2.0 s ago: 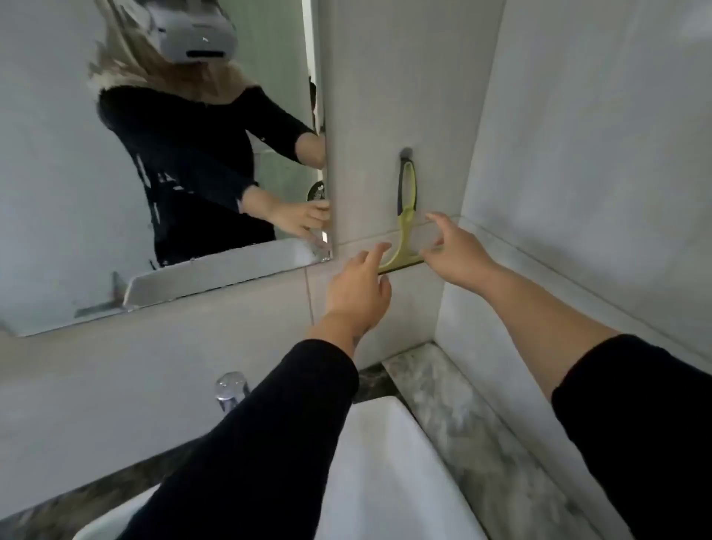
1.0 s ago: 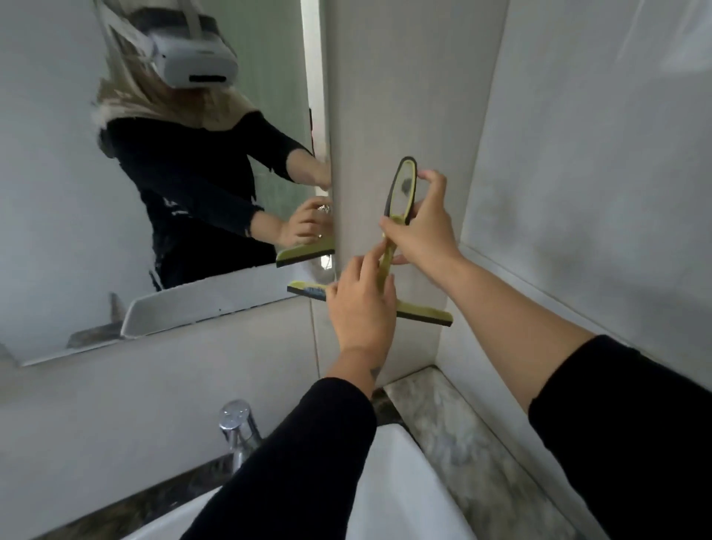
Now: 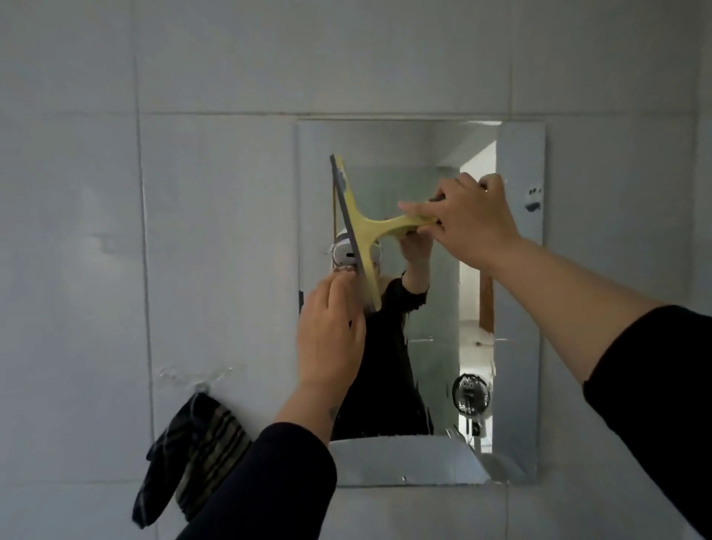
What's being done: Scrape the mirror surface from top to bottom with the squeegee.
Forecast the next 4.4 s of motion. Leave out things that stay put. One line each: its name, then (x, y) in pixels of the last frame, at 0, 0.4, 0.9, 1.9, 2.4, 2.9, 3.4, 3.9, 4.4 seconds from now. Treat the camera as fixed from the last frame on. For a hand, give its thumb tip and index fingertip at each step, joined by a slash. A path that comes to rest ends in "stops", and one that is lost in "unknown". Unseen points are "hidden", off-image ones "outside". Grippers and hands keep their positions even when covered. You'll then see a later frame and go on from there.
yellow-green squeegee: (392, 226) (356, 122) (358, 126) (464, 140) (532, 149) (501, 195) (406, 209) (382, 226) (454, 235)
left hand: (360, 304)/(353, 276) (358, 260)/(335, 231) (378, 254)/(334, 214) (377, 256)/(333, 216) (379, 259)/(333, 219) (379, 261)/(334, 221) (345, 273)/(300, 234) (346, 278)/(301, 238) (367, 294)/(333, 251)
right hand: (417, 215)/(399, 194) (382, 117)/(352, 104) (384, 126)/(351, 108) (504, 143)/(462, 117) (555, 162)/(539, 134) (493, 212)/(506, 180) (391, 225)/(410, 196) (399, 242)/(377, 214) (480, 252)/(450, 227)

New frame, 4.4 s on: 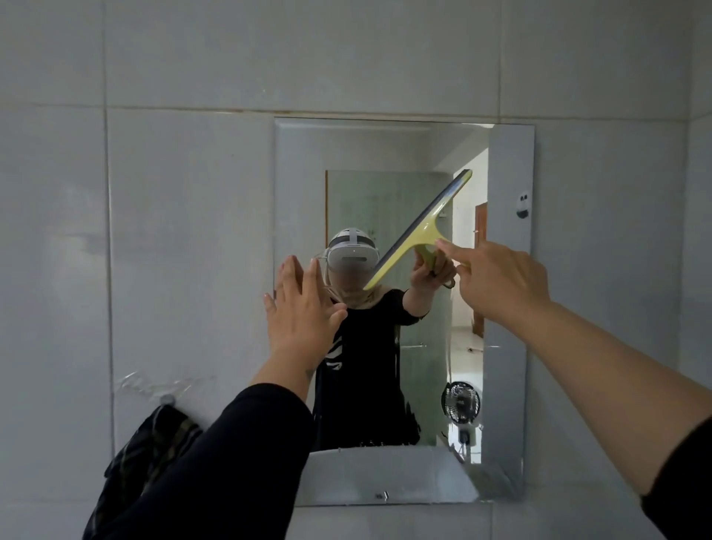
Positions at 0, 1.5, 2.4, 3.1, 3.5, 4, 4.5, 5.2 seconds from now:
yellow-green squeegee: (437, 241) (395, 308) (370, 333) (477, 344) (488, 380) (423, 410) (353, 428) (428, 447)
left hand: (345, 302)/(310, 256) (316, 324)/(283, 273) (323, 359)/(295, 301) (371, 376)/(349, 317) (372, 380)/(351, 320) (321, 406)/(297, 350) (298, 433)/(281, 378) (361, 461)/(350, 399)
right hand: (464, 258)/(433, 231) (380, 333)/(396, 299) (400, 356)/(365, 320) (500, 372)/(478, 335) (494, 415)/(485, 373) (412, 439)/(424, 400) (354, 467)/(355, 417) (459, 478)/(428, 433)

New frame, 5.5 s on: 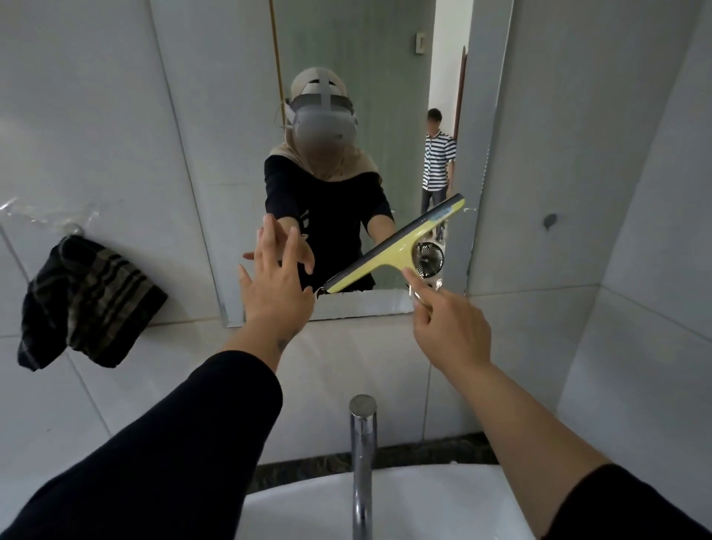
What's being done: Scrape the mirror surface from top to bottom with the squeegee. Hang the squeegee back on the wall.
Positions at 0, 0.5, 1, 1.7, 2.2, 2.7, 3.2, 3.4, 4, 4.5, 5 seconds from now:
yellow-green squeegee: (405, 267) (412, 310) (352, 334) (275, 357) (323, 386) (363, 416) (415, 364) (459, 349) (558, 291) (542, 281) (544, 280)
left hand: (309, 283)/(293, 224) (307, 288)/(294, 228) (262, 329)/(242, 274) (245, 370)/(239, 315) (303, 388)/(309, 337) (354, 418)/(361, 377) (405, 384)/(407, 338) (450, 386)/(453, 328) (506, 338)/(547, 285) (508, 336)/(531, 286) (431, 346)/(442, 335)
right hand: (421, 296)/(408, 259) (409, 334)/(412, 301) (343, 351)/(356, 320) (281, 375)/(285, 334) (340, 397)/(338, 339) (379, 428)/(388, 367) (444, 301)/(491, 289) (481, 281)/(523, 256) (539, 242)/(560, 220) (528, 249)/(548, 231) (462, 326)/(474, 314)

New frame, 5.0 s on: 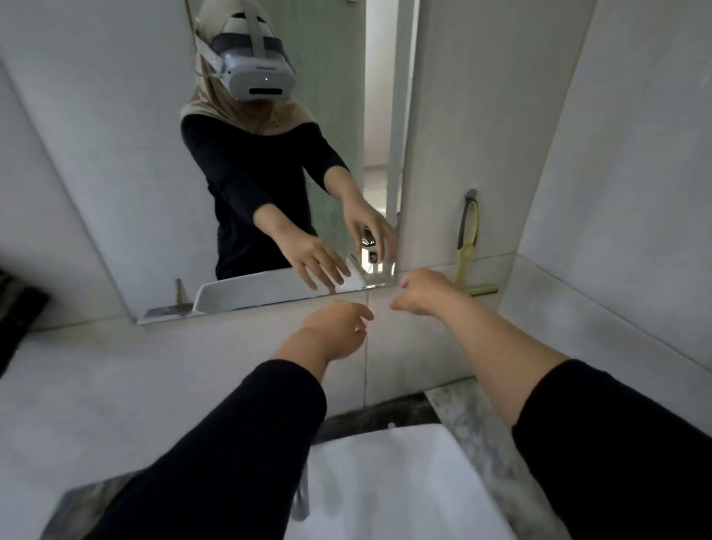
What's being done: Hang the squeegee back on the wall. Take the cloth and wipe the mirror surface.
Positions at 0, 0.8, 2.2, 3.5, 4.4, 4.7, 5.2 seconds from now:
dark striped cloth: (17, 312) outside outside outside outside outside outside
left hand: (361, 326)/(373, 314) outside outside outside outside (78, 49)/outside (85, 74)/outside
right hand: (391, 305)/(403, 291) outside outside outside outside outside outside

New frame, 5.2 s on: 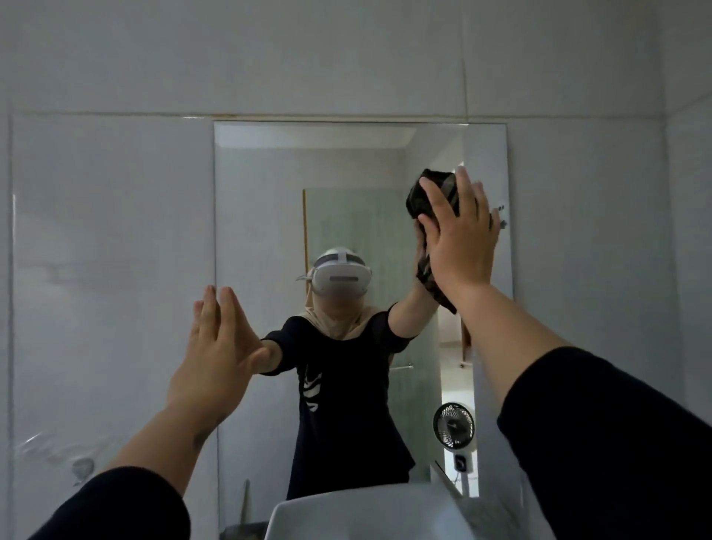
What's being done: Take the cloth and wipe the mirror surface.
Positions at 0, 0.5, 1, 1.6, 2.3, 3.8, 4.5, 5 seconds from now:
dark striped cloth: (437, 228) (436, 255) (272, 249) (297, 307) (450, 316) (269, 403) (441, 415) (475, 449)
left hand: (258, 346)/(217, 285) (265, 343)/(216, 285) (248, 362)/(194, 310) (276, 410)/(212, 355) (279, 416)/(213, 357) (249, 509)/(216, 427) (314, 502)/(294, 420) (313, 507)/(294, 422)
right hand: (426, 213)/(428, 182) (426, 254)/(433, 228) (248, 269)/(231, 235) (282, 332)/(262, 295) (439, 306)/(445, 270) (265, 461)/(230, 402) (424, 419)/(425, 373) (465, 436)/(483, 397)

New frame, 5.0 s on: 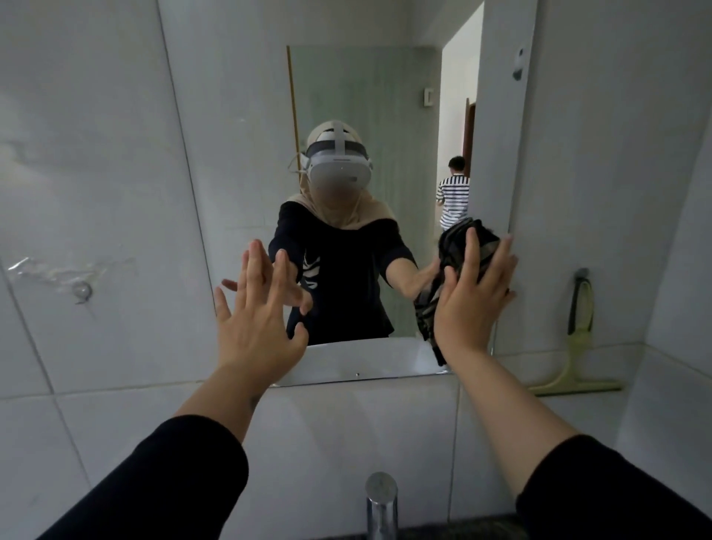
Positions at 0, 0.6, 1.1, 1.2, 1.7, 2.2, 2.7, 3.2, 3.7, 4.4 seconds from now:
dark striped cloth: (458, 278) (290, 266) (273, 313) (291, 318) (403, 329) (450, 360) (323, 359) (209, 405) (66, 341) (85, 352)
left hand: (304, 322)/(280, 249) (246, 353)/(207, 287) (252, 393)/(213, 332) (255, 394)/(218, 332) (316, 397)/(300, 333) (334, 413)/(319, 355) (274, 435)/(248, 379) (164, 404)/(142, 367) (7, 312)/(36, 281) (71, 394)/(50, 327)
right hand: (450, 268)/(473, 232) (267, 309)/(240, 244) (281, 353)/(230, 309) (308, 351)/(253, 311) (391, 343)/(381, 300) (442, 353)/(456, 323) (329, 384)/(286, 352) (202, 386)/(169, 357) (73, 305)/(64, 270) (119, 401)/(106, 343)

